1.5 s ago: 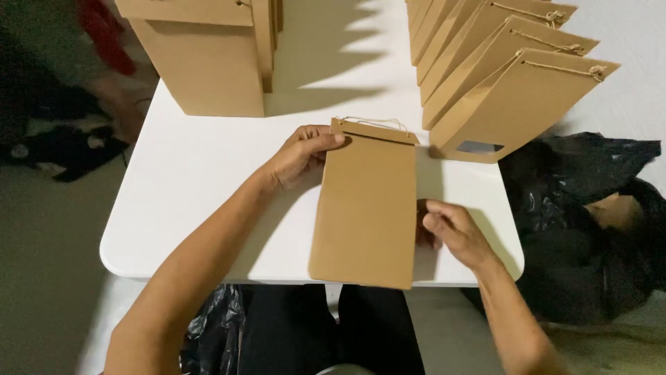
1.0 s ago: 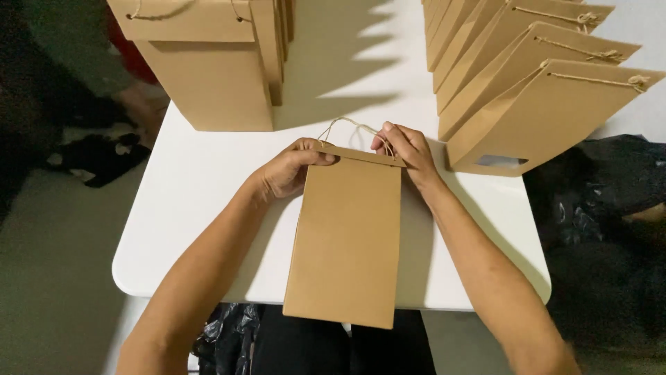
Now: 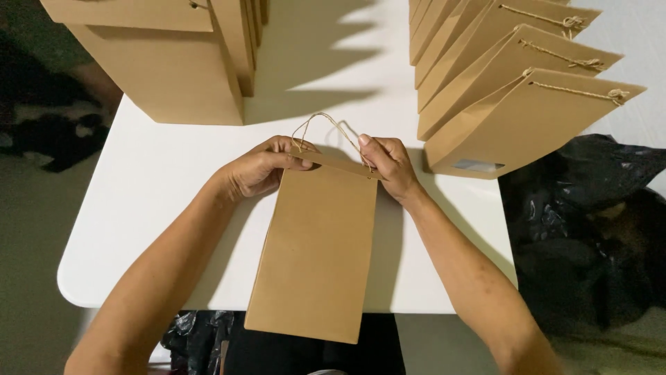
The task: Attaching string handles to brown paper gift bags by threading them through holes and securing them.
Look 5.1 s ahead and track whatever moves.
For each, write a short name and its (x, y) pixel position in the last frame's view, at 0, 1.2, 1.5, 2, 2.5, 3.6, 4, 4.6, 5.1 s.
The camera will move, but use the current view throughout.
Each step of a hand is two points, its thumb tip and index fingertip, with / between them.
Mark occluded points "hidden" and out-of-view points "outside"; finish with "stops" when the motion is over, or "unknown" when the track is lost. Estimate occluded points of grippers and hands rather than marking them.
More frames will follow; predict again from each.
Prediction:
brown paper gift bag with window and twine handle: (315, 248) (315, 242) (311, 246) (320, 240) (320, 241) (313, 262) (317, 257) (323, 253) (343, 245)
left hand: (312, 166)/(325, 161) (304, 166)/(319, 156) (307, 165)/(322, 155) (326, 165)/(336, 153) (330, 163)/(341, 155) (314, 174)/(329, 158) (322, 167)/(332, 159) (326, 157)/(336, 167) (320, 164)/(323, 170)
right hand: (362, 135)/(377, 167) (358, 134)/(367, 166) (357, 134)/(367, 166) (378, 137)/(385, 171) (384, 143)/(384, 179) (387, 138)/(392, 166) (375, 174)/(387, 198) (399, 186)/(404, 175) (399, 173)/(401, 165)

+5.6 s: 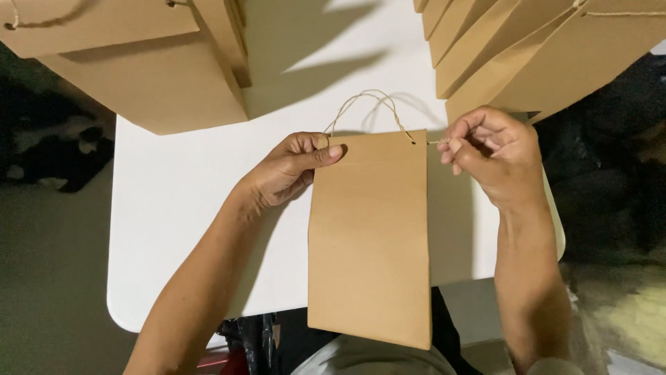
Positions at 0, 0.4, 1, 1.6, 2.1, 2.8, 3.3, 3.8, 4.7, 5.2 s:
brown paper gift bag with window and twine handle: (369, 237) (367, 237) (366, 234) (366, 232) (364, 261) (360, 261) (361, 266) (371, 264) (368, 301) (378, 304)
left hand: (338, 149)/(338, 158) (339, 151)/(338, 160) (335, 149)/(334, 158) (359, 143)/(338, 106) (418, 163)/(419, 173) (403, 166)/(406, 173) (398, 171)/(401, 178) (300, 194)/(292, 216) (321, 251)/(330, 266) (327, 247)/(337, 247)
right hand: (451, 142)/(455, 142) (451, 140)/(444, 134) (450, 137)/(451, 131) (442, 140)/(440, 138) (433, 143)/(434, 140) (405, 165)/(407, 150) (415, 171)/(413, 164) (421, 162)/(419, 157) (445, 197)/(443, 195) (560, 231)/(556, 227)

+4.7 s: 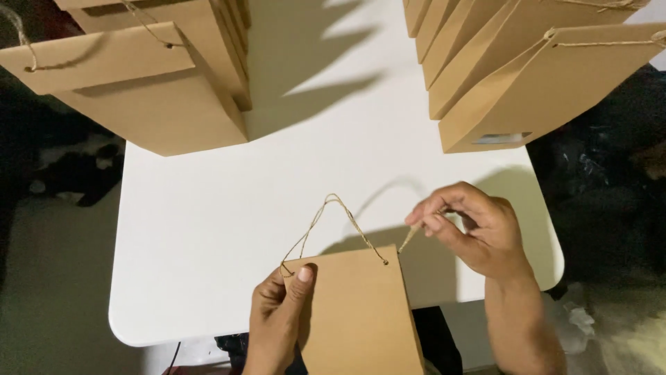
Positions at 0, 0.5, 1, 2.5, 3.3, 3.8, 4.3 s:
brown paper gift bag with window and twine handle: (352, 323) (365, 325) (382, 328) (347, 324) (305, 316) (331, 337) (325, 323)
left hand: (307, 271)/(317, 286) (314, 267)/(325, 267) (323, 272)/(324, 292) (310, 278)/(317, 271) (254, 278)/(258, 277) (279, 284)/(294, 277) (396, 227)/(385, 251)
right hand: (429, 219)/(428, 216) (549, 253)/(547, 249) (574, 271)/(567, 234) (440, 297)/(409, 222) (432, 315)/(419, 303) (592, 299)/(612, 318) (495, 194)/(472, 206)

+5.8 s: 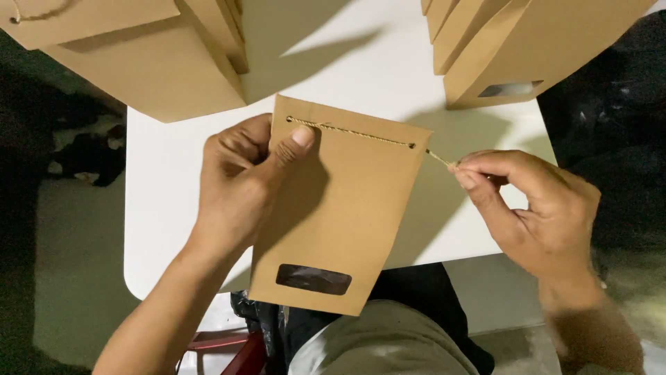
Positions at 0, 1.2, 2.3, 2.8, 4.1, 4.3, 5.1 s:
brown paper gift bag with window and twine handle: (338, 208) (338, 190) (346, 203) (335, 177) (346, 79) (343, 76) (581, 145)
left hand: (309, 132)/(258, 173) (314, 118)/(312, 130) (322, 125)/(327, 132) (290, 117)/(293, 116) (322, 144)/(311, 88) (317, 140)/(299, 81) (310, 133)/(328, 124)
right hand: (465, 169)/(467, 167) (370, 121)/(374, 129) (368, 131)/(375, 128) (369, 103)/(367, 85) (386, 100)/(383, 50) (370, 140)/(367, 112) (555, 179)/(570, 170)

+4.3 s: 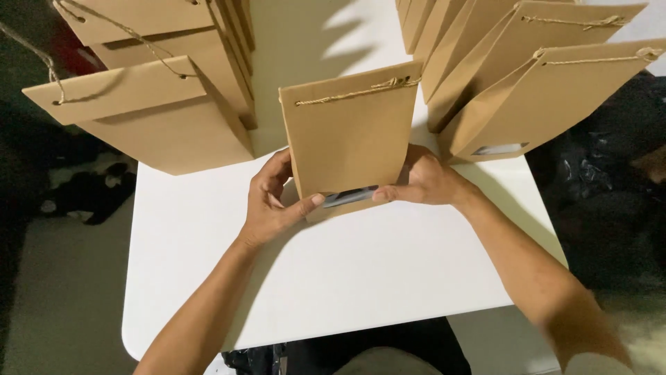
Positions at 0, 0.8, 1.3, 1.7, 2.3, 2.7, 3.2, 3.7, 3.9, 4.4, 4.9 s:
brown paper gift bag with window and twine handle: (350, 141) (570, 201) (555, 148) (552, 146) (540, 149) stops
left hand: (326, 200)/(309, 146) (320, 193)/(335, 183) (324, 193)/(333, 185) (327, 197)/(336, 189) (354, 207)/(355, 205) (367, 190)/(358, 187) (365, 183)/(365, 190) (363, 181)/(360, 193) (364, 181)/(360, 193) (363, 185)/(357, 194) (363, 187)/(354, 196)
right hand: (374, 196)/(371, 170) (550, 232)/(563, 224) (540, 184)/(544, 159) (539, 183)/(551, 146) (531, 208)/(526, 220) (316, 141)/(317, 161) (350, 120)/(343, 149) (346, 123)/(340, 155) (346, 123)/(340, 156) (341, 127)/(336, 159) (338, 129)/(335, 160)

